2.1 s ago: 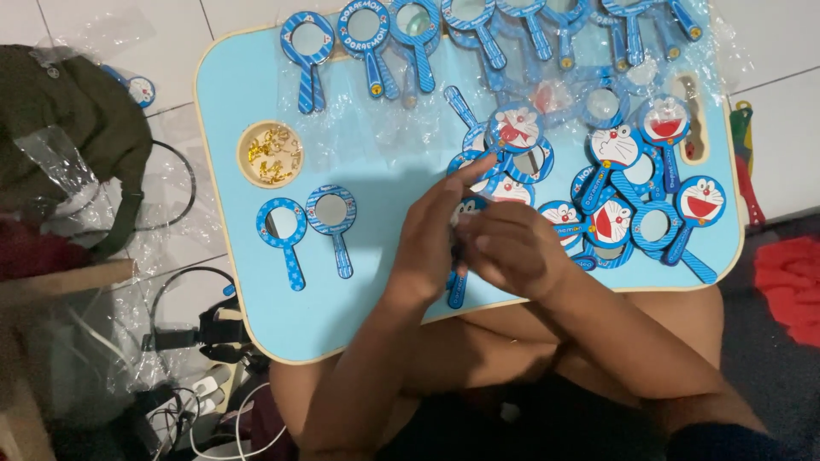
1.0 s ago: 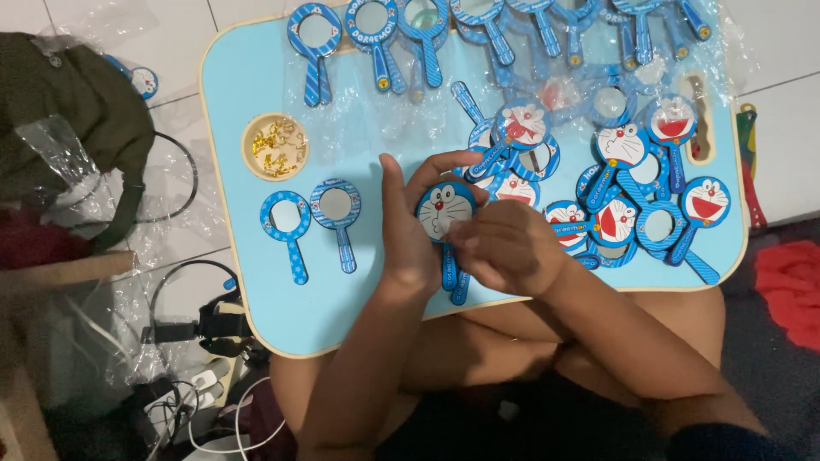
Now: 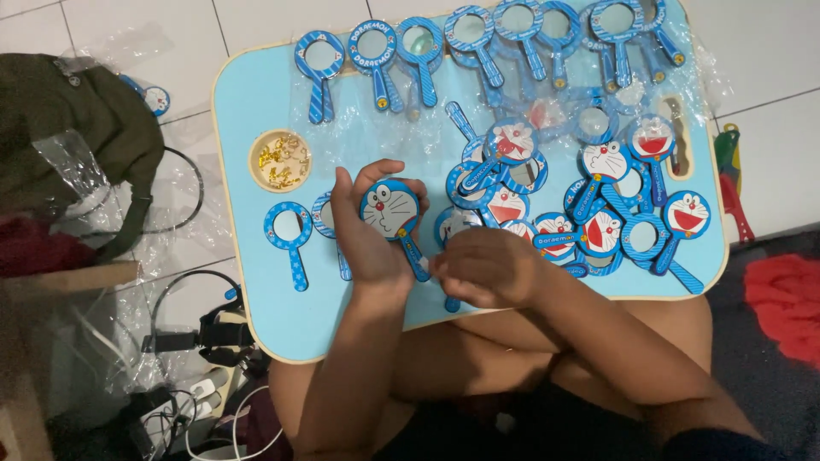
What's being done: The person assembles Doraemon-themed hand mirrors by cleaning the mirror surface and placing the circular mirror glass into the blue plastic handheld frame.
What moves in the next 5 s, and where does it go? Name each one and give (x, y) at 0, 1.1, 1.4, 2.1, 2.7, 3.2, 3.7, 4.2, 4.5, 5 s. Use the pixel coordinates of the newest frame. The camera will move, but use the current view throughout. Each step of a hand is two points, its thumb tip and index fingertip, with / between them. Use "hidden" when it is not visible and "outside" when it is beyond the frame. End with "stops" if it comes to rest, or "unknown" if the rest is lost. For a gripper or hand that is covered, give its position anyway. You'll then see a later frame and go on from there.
blue zigzag-patterned Doraemon hand mirror: (395, 219) (445, 216) (439, 210) (460, 212) (436, 202) (464, 154) (493, 129) (471, 149) (445, 172) (269, 220)
crumpled white tissue: (434, 266) (504, 185) (500, 189) (454, 196) (485, 175) (489, 184) (493, 193) (497, 201) (487, 179) (483, 170)
left hand: (329, 172)/(395, 165) (469, 207)/(438, 162) (485, 210)/(455, 183) (422, 186)/(465, 172) (385, 177)/(422, 149) (408, 183)/(411, 124) (469, 207)/(469, 151) (464, 195)/(459, 168) (462, 198)/(432, 190) (279, 249)/(250, 236)
right hand: (445, 281)/(439, 275) (512, 175)/(520, 168) (508, 180)/(512, 167) (452, 205)/(459, 189) (493, 171)/(501, 162) (474, 200)/(470, 211) (491, 183)/(485, 199) (475, 192)/(473, 206) (442, 209)/(456, 219) (440, 209)/(439, 204)

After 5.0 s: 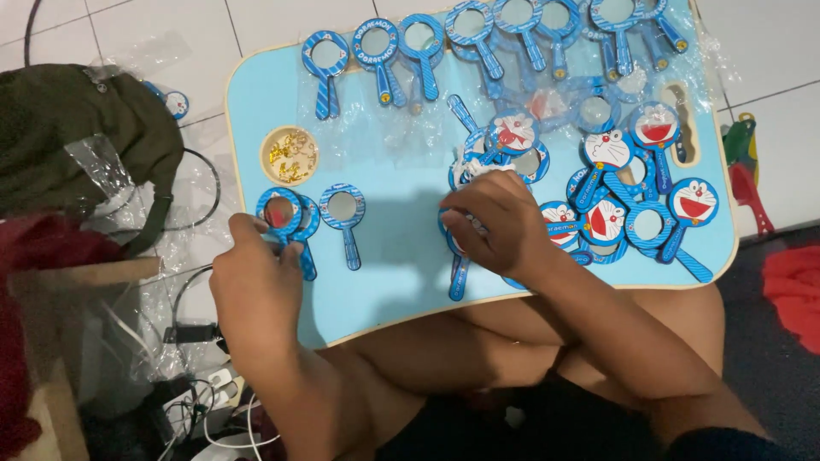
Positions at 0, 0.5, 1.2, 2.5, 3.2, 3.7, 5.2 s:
blue zigzag-patterned Doraemon hand mirror: (281, 219) (294, 223) (298, 230) stops
crumpled white tissue: (484, 170) (482, 173) (485, 175) (525, 150) (523, 139) (526, 154) (465, 180)
blue hand mirror with DORAEMON lettering: (463, 247) (463, 247) (463, 247) (458, 239) (454, 175) (441, 171) (463, 187)
left hand: (291, 248)/(264, 235) (304, 251)/(277, 239) (385, 222)/(345, 200) (438, 246)/(449, 179) (423, 179)/(434, 142) (398, 174)/(414, 141) (432, 177)/(458, 146)
right hand: (442, 209)/(442, 204) (443, 208)/(442, 207) (487, 174)/(474, 154) (525, 145)/(533, 125) (545, 145)/(551, 129) (513, 157)/(544, 160) (471, 191)/(467, 187)

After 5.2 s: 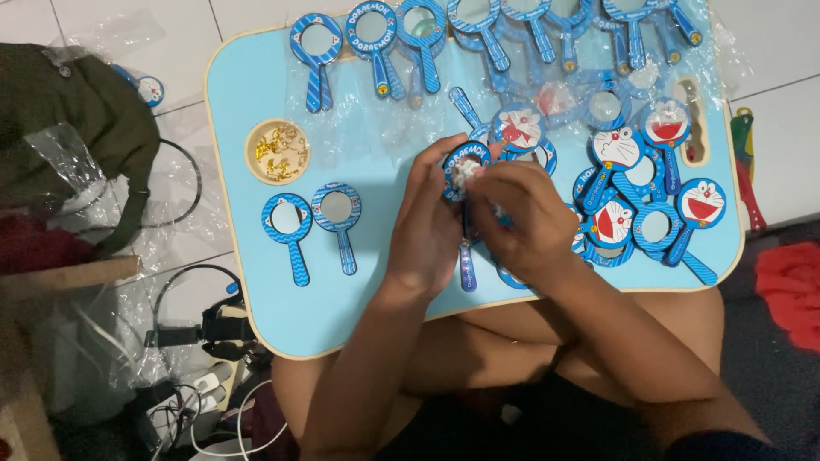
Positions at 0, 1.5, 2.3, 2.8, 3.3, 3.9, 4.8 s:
crumpled white tissue: (468, 172) (507, 194) (502, 200) (501, 194) (487, 203) (500, 195) (497, 195)
blue hand mirror with DORAEMON lettering: (466, 181) (483, 190) (480, 189) (474, 191) (468, 185) (474, 190) (474, 193)
left hand: (432, 168)/(459, 134) (453, 178)/(486, 146) (450, 176)/(479, 143) (446, 176)/(478, 145) (435, 169)/(471, 136) (446, 177)/(475, 144) (447, 170)/(479, 149)
right hand: (473, 184)/(470, 179) (488, 180)/(526, 159) (481, 186)/(509, 171) (478, 183)/(506, 168) (470, 195)/(483, 178) (487, 183)/(503, 165) (482, 186)/(499, 166)

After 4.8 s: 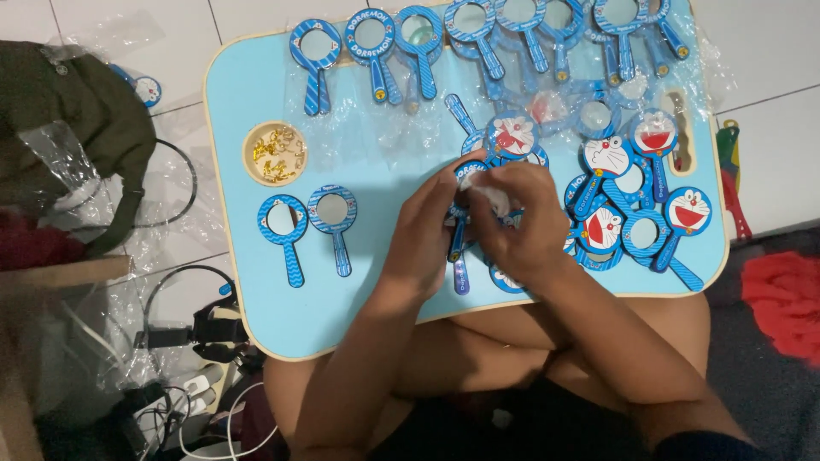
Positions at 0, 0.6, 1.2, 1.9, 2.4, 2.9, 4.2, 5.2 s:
crumpled white tissue: (491, 197) (494, 199) (493, 193) (481, 205) (478, 212) (485, 197) (489, 202) (478, 217)
right hand: (476, 188)/(493, 168) (476, 186)/(490, 174) (480, 184)/(493, 168) (468, 194)/(484, 179) (461, 204)/(474, 185) (469, 189)/(489, 168) (470, 192)/(486, 176) (461, 210)/(476, 196)

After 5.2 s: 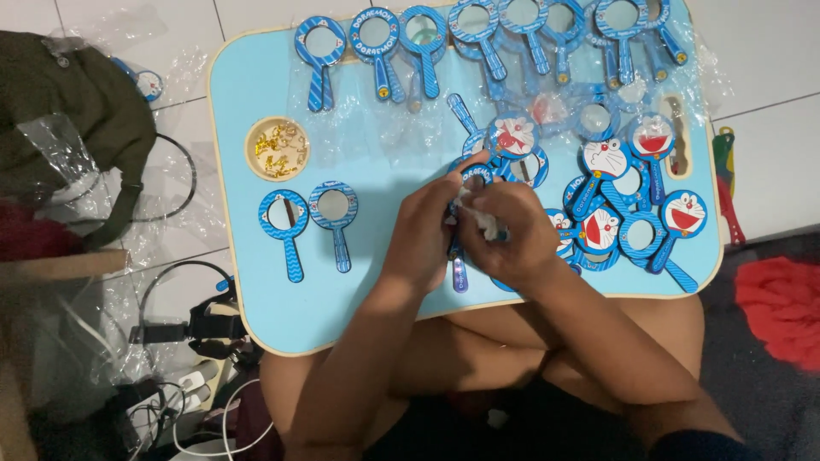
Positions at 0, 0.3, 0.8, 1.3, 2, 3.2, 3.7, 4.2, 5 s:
crumpled white tissue: (480, 216) (492, 202) (499, 199) (485, 208) (480, 212) (500, 194) (499, 204) (483, 217) (500, 197)
right hand: (463, 210)/(479, 196) (471, 194)/(490, 180) (479, 186)/(501, 169) (468, 197)/(482, 185) (463, 209)/(474, 188) (480, 179)/(502, 163) (479, 190)/(500, 176) (464, 207)/(481, 193) (484, 183)/(503, 169)

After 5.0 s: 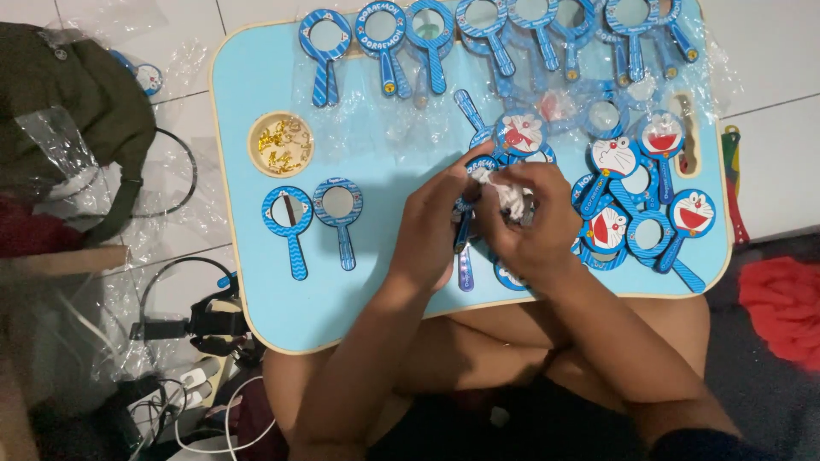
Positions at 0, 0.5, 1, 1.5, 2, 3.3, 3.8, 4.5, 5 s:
crumpled white tissue: (505, 193) (495, 207) (487, 211) (501, 196) (510, 191) (494, 215) (491, 213) (484, 214) (494, 202)
left hand: (456, 173)/(478, 148) (455, 170)/(480, 142) (456, 168)/(480, 141) (456, 170)/(480, 138) (458, 173)/(484, 151) (466, 175)/(494, 156) (466, 176)/(490, 149) (453, 173)/(473, 156) (447, 169)/(471, 144)
right hand: (489, 179)/(508, 164) (472, 190)/(485, 177) (471, 199)/(486, 186) (480, 185)/(510, 159) (491, 177)/(525, 153) (470, 202)/(491, 193) (474, 206)/(491, 192) (471, 204)/(483, 190) (478, 191)/(488, 176)

